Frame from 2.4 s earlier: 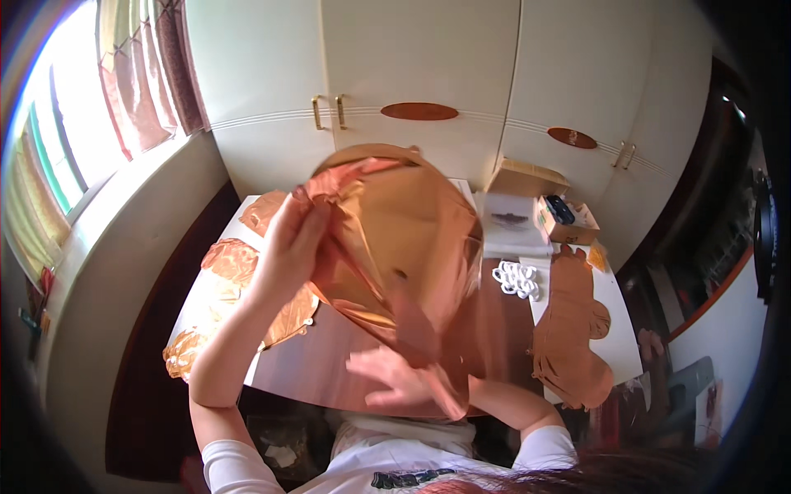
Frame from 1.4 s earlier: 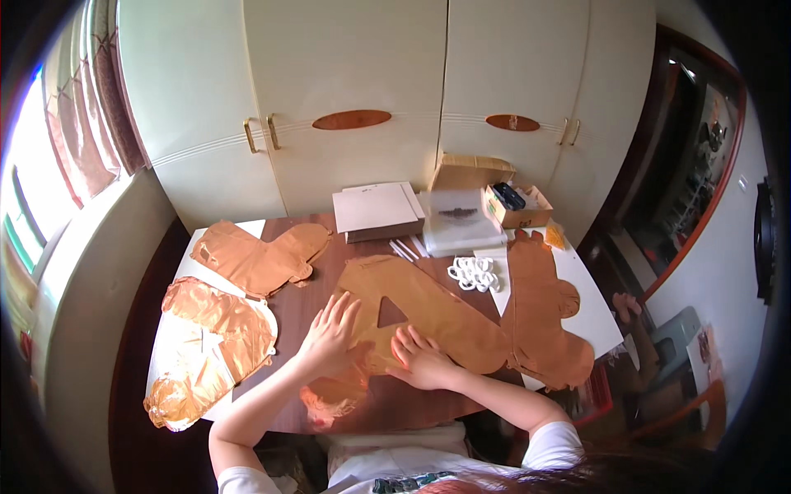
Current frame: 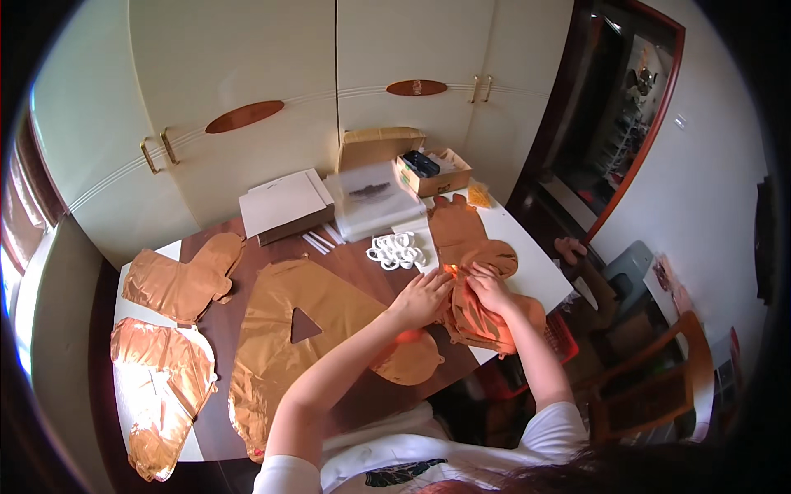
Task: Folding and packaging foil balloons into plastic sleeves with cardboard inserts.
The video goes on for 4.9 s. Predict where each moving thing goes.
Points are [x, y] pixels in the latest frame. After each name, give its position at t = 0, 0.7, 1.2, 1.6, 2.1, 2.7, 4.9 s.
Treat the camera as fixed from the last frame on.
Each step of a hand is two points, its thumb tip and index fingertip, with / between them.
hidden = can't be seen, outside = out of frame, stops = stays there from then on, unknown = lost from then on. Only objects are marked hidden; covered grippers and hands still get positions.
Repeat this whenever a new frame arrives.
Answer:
copper foil letter balloon: [482, 290] [488, 255] [566, 165] [409, 219] [327, 335] [324, 336] [323, 341]
left hand: [447, 311]/[449, 283] [454, 315]/[450, 295] [461, 317]/[453, 291] [359, 242]/[383, 242] [278, 305]/[257, 283] unknown
right hand: [467, 277]/[463, 269] [520, 216]/[506, 224] [597, 149]/[582, 145] [426, 263]/[418, 248] [321, 369]/[315, 347] [359, 334]/[352, 296] [365, 331]/[354, 315]

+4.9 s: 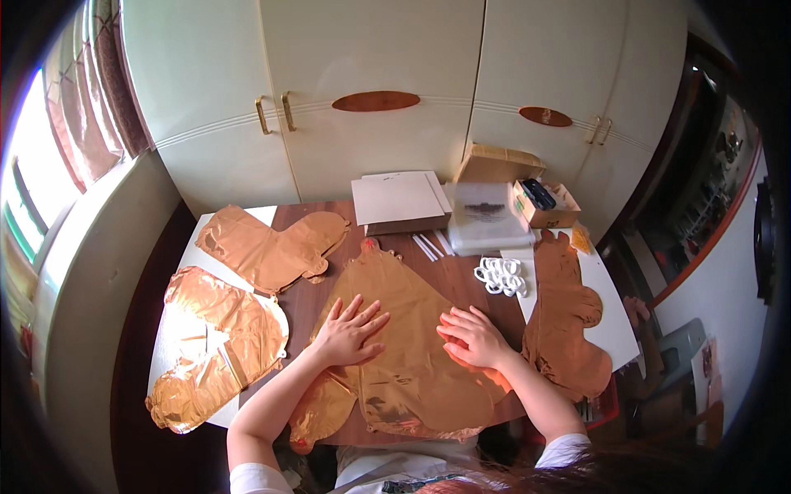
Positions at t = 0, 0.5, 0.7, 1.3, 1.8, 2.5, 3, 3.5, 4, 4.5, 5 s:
copper foil letter balloon: [272, 251] [272, 251] [272, 251] [272, 251] [272, 251] [267, 248] [266, 245] [266, 246] [264, 245] [263, 244] [254, 229]

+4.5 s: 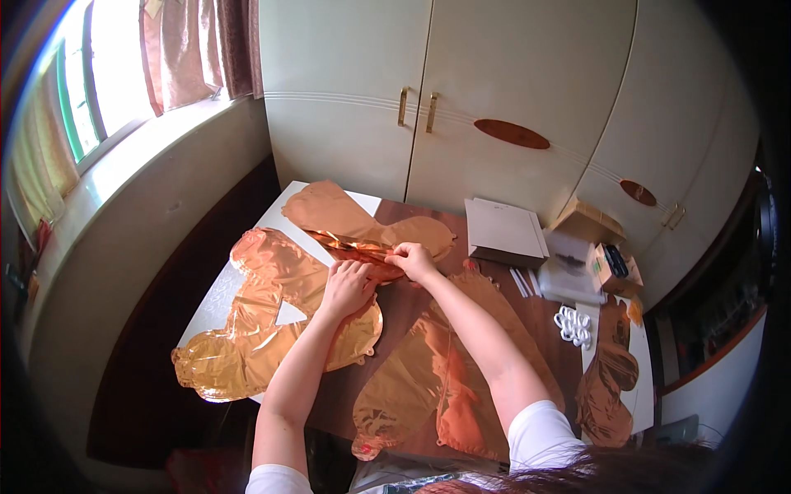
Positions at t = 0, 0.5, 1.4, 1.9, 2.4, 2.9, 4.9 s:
copper foil letter balloon: [367, 231] [371, 214] [499, 113] [517, 159] [557, 180] [563, 299] hidden
left hand: [376, 283]/[372, 268] [381, 283]/[368, 264] [382, 281]/[370, 263] [402, 283]/[390, 238] [397, 285]/[392, 277] [458, 310]/[463, 332] unknown
right hand: [387, 258]/[396, 256] [408, 193]/[400, 191] [548, 73]/[544, 64] [539, 115]/[533, 107] [586, 153]/[582, 140] [587, 315]/[586, 306] unknown

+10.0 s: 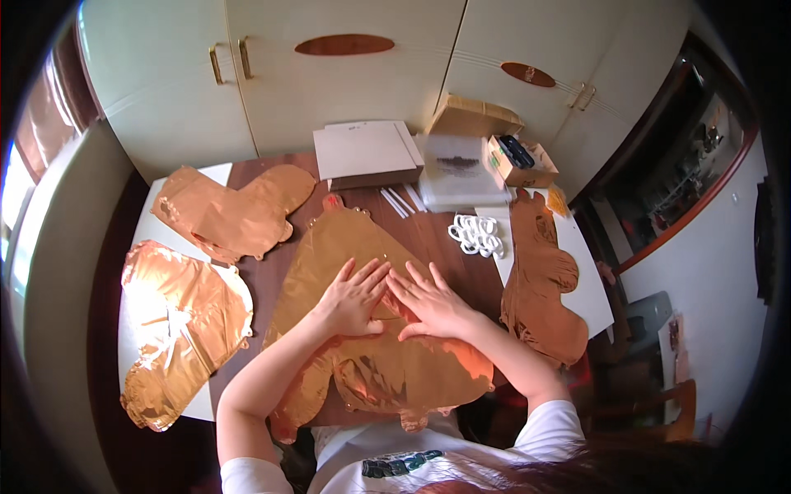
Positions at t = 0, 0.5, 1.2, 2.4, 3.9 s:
copper foil letter balloon: [386, 324] [391, 328] [401, 330] [373, 322] [374, 321]
right hand: [399, 333]/[388, 276] [444, 409]/[441, 376] [442, 415]/[447, 387] [397, 413]/[383, 392] [415, 386]/[413, 359]

